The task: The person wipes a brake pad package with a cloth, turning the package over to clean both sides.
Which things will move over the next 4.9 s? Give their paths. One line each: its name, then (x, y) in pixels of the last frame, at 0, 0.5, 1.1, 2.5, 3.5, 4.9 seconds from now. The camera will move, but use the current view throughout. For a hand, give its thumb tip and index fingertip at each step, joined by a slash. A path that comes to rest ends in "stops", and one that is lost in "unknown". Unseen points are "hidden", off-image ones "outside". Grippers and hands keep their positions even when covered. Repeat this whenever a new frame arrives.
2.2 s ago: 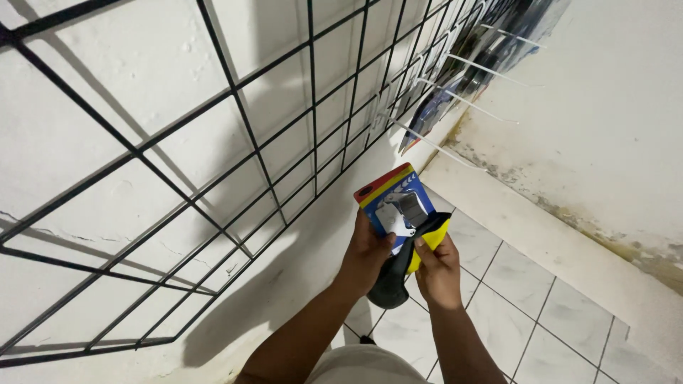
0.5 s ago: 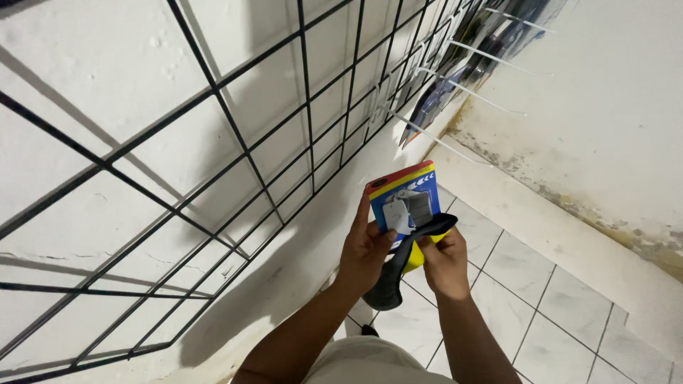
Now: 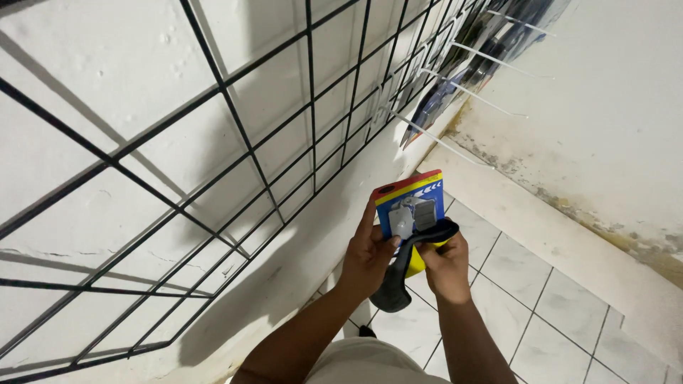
yellow and dark grey cloth: (410, 260) (412, 249) (411, 246) (404, 261) (398, 243) (413, 252)
left hand: (395, 242)/(370, 199) (396, 244)/(377, 201) (393, 242)/(377, 199) (393, 223)/(379, 177) (382, 214)/(369, 168) (389, 232)/(380, 185)
right hand: (417, 242)/(423, 232) (419, 239)/(426, 222) (416, 233)/(423, 218) (418, 236)/(420, 231) (427, 216)/(422, 212) (403, 228)/(419, 207)

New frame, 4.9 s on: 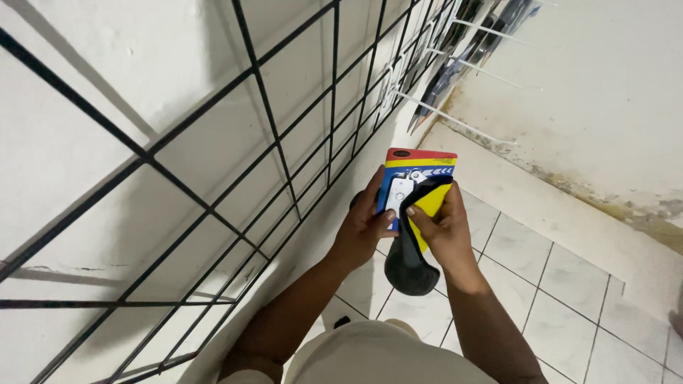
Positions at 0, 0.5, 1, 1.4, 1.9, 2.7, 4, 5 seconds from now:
blue carded brake pad package: (414, 194) (414, 198) (417, 200) (420, 202) (421, 203) (426, 207) (425, 209) (417, 199)
left hand: (393, 212)/(380, 167) (392, 218)/(378, 172) (395, 222)/(383, 172) (396, 221)/(385, 172) (397, 221)/(388, 169) (399, 226)/(393, 176) (399, 228)/(397, 181) (389, 215)/(377, 170)
right hand: (407, 207)/(421, 185) (413, 218)/(420, 188) (427, 211)/(428, 201) (422, 209)/(429, 201) (439, 209)/(437, 207) (443, 201)/(437, 202) (426, 203)/(435, 202) (440, 211)/(428, 214)

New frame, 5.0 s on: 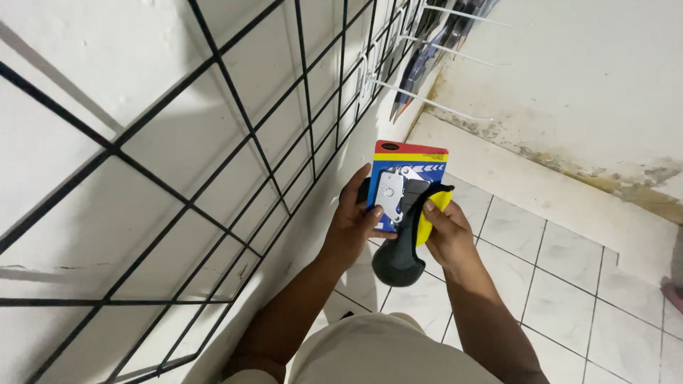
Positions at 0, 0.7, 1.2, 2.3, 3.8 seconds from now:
yellow and dark grey cloth: (411, 233) (407, 238) (401, 233) (389, 240) (426, 231)
left hand: (379, 207)/(365, 164) (386, 210)/(371, 166) (386, 206)/(371, 163) (372, 190)/(374, 187) (387, 214)/(373, 175)
right hand: (429, 201)/(417, 205) (432, 200)/(415, 206) (431, 202)/(417, 204) (427, 215)/(423, 215) (440, 204)/(453, 165)

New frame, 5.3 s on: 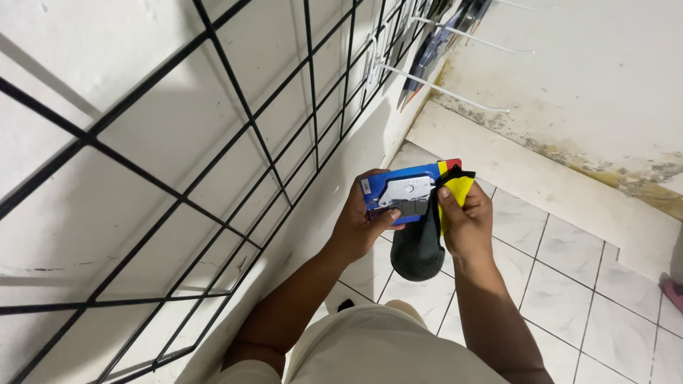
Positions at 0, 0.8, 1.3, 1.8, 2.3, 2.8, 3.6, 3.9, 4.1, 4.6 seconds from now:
blue carded brake pad package: (412, 193) (406, 185) (408, 191) (409, 180) (410, 183) (411, 187) (416, 198) (415, 195) (413, 192) (410, 190)
yellow and dark grey cloth: (430, 226) (408, 229) (413, 241) (415, 236) (409, 240) (417, 243) (430, 239) (426, 235) stops
left hand: (396, 212)/(384, 171) (388, 198)/(372, 168) (390, 201)/(385, 181) (396, 206)/(384, 169) (386, 200)/(383, 165) (385, 202)/(383, 167) (392, 209)/(393, 174) (391, 208)/(391, 174) (389, 205)/(387, 171) (384, 202)/(382, 168)
right hand: (441, 189)/(442, 188) (424, 200)/(435, 193) (436, 202)/(439, 195) (440, 195)/(437, 186) (426, 208)/(431, 191) (432, 209)/(434, 195) (446, 195)/(444, 182) (447, 195)/(445, 183) (442, 198)/(441, 183) (438, 202)/(436, 189)

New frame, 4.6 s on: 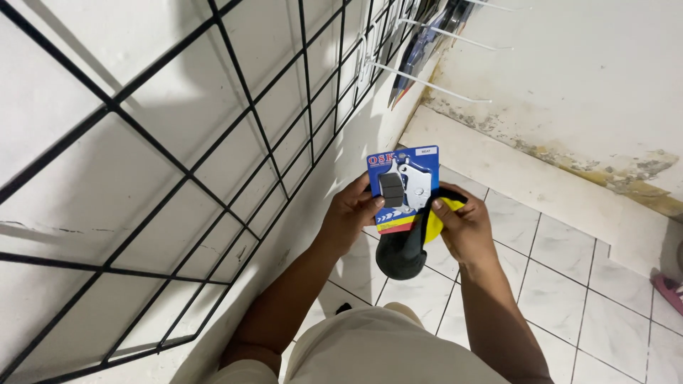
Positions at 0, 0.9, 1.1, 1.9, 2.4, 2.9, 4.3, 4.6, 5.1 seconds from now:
blue carded brake pad package: (404, 188) (413, 199) (411, 197) (408, 192) (412, 194) (415, 201) (411, 191) stops
yellow and dark grey cloth: (418, 234) (425, 234) (424, 232) (420, 228) (422, 226) (427, 226) (412, 227) (422, 219) (423, 227)
left hand: (379, 200)/(377, 167) (388, 208)/(389, 177) (386, 206)/(388, 174) (382, 204)/(382, 171) (385, 206)/(387, 172) (388, 211)/(392, 177) (387, 219)/(375, 160) stops
right hand: (432, 200)/(430, 186) (443, 189)/(443, 176) (436, 192)/(439, 183) (430, 197)/(432, 196) (433, 185)/(440, 176) (433, 189)/(440, 182) (410, 200)/(418, 191) (429, 186)/(431, 186) (426, 189)/(431, 188)

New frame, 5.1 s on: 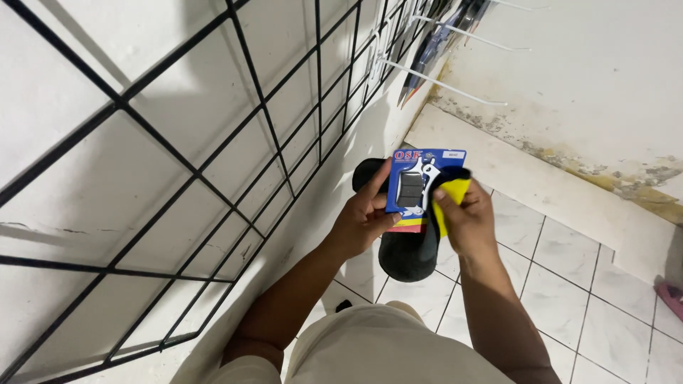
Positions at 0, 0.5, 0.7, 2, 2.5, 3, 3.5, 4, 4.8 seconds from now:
yellow and dark grey cloth: (429, 224) (434, 222) (426, 220) (429, 216) (433, 216) (433, 217) (429, 216) (431, 212) (437, 211)
left hand: (396, 217)/(387, 157) (395, 217)/(388, 160) (396, 213)/(387, 155) (395, 217)/(390, 161) (398, 218)/(391, 162) (397, 216)/(389, 160) (394, 214)/(389, 160) (395, 219)/(395, 167) (395, 218)/(396, 168)
right hand: (433, 186)/(438, 185) (440, 187)/(443, 188) (420, 201)/(428, 193) (429, 191)/(440, 184) (430, 192)/(441, 180) (425, 199)/(437, 181) (420, 194)/(434, 173) (428, 183)/(442, 157) (450, 174)/(457, 152)

